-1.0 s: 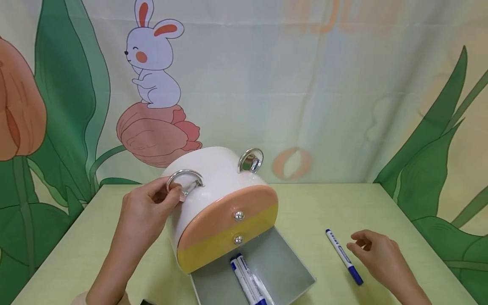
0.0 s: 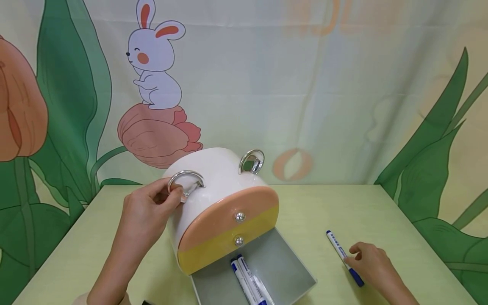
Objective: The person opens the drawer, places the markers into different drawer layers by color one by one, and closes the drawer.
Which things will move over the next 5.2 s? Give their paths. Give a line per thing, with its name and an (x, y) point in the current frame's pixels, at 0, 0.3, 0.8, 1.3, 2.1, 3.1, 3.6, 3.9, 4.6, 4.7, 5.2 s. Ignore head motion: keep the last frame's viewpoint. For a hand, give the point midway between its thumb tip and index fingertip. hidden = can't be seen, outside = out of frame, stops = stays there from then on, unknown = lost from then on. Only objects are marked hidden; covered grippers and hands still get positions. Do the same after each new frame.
white marker with blue cap: (345, 258) (345, 258) (345, 258) (345, 258) (346, 254) (332, 247) (313, 250) (304, 253) (284, 258) (282, 258) (273, 264)
right hand: (330, 246) (330, 249) (329, 252) (331, 253) (330, 247) (320, 247) (306, 251) (299, 255) (280, 258) (279, 258) (272, 258)

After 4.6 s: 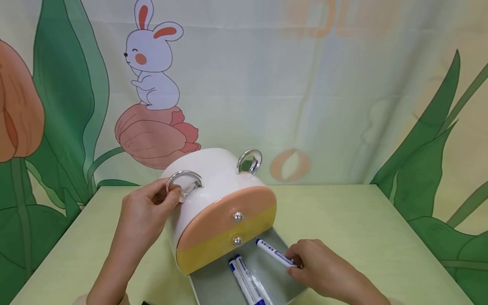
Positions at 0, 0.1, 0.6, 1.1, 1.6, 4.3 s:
white marker with blue cap: (281, 258) (280, 258) (271, 264) (263, 269) (253, 275) (253, 275)
right hand: (278, 258) (277, 257) (270, 258) (260, 260) (260, 252) (253, 298)

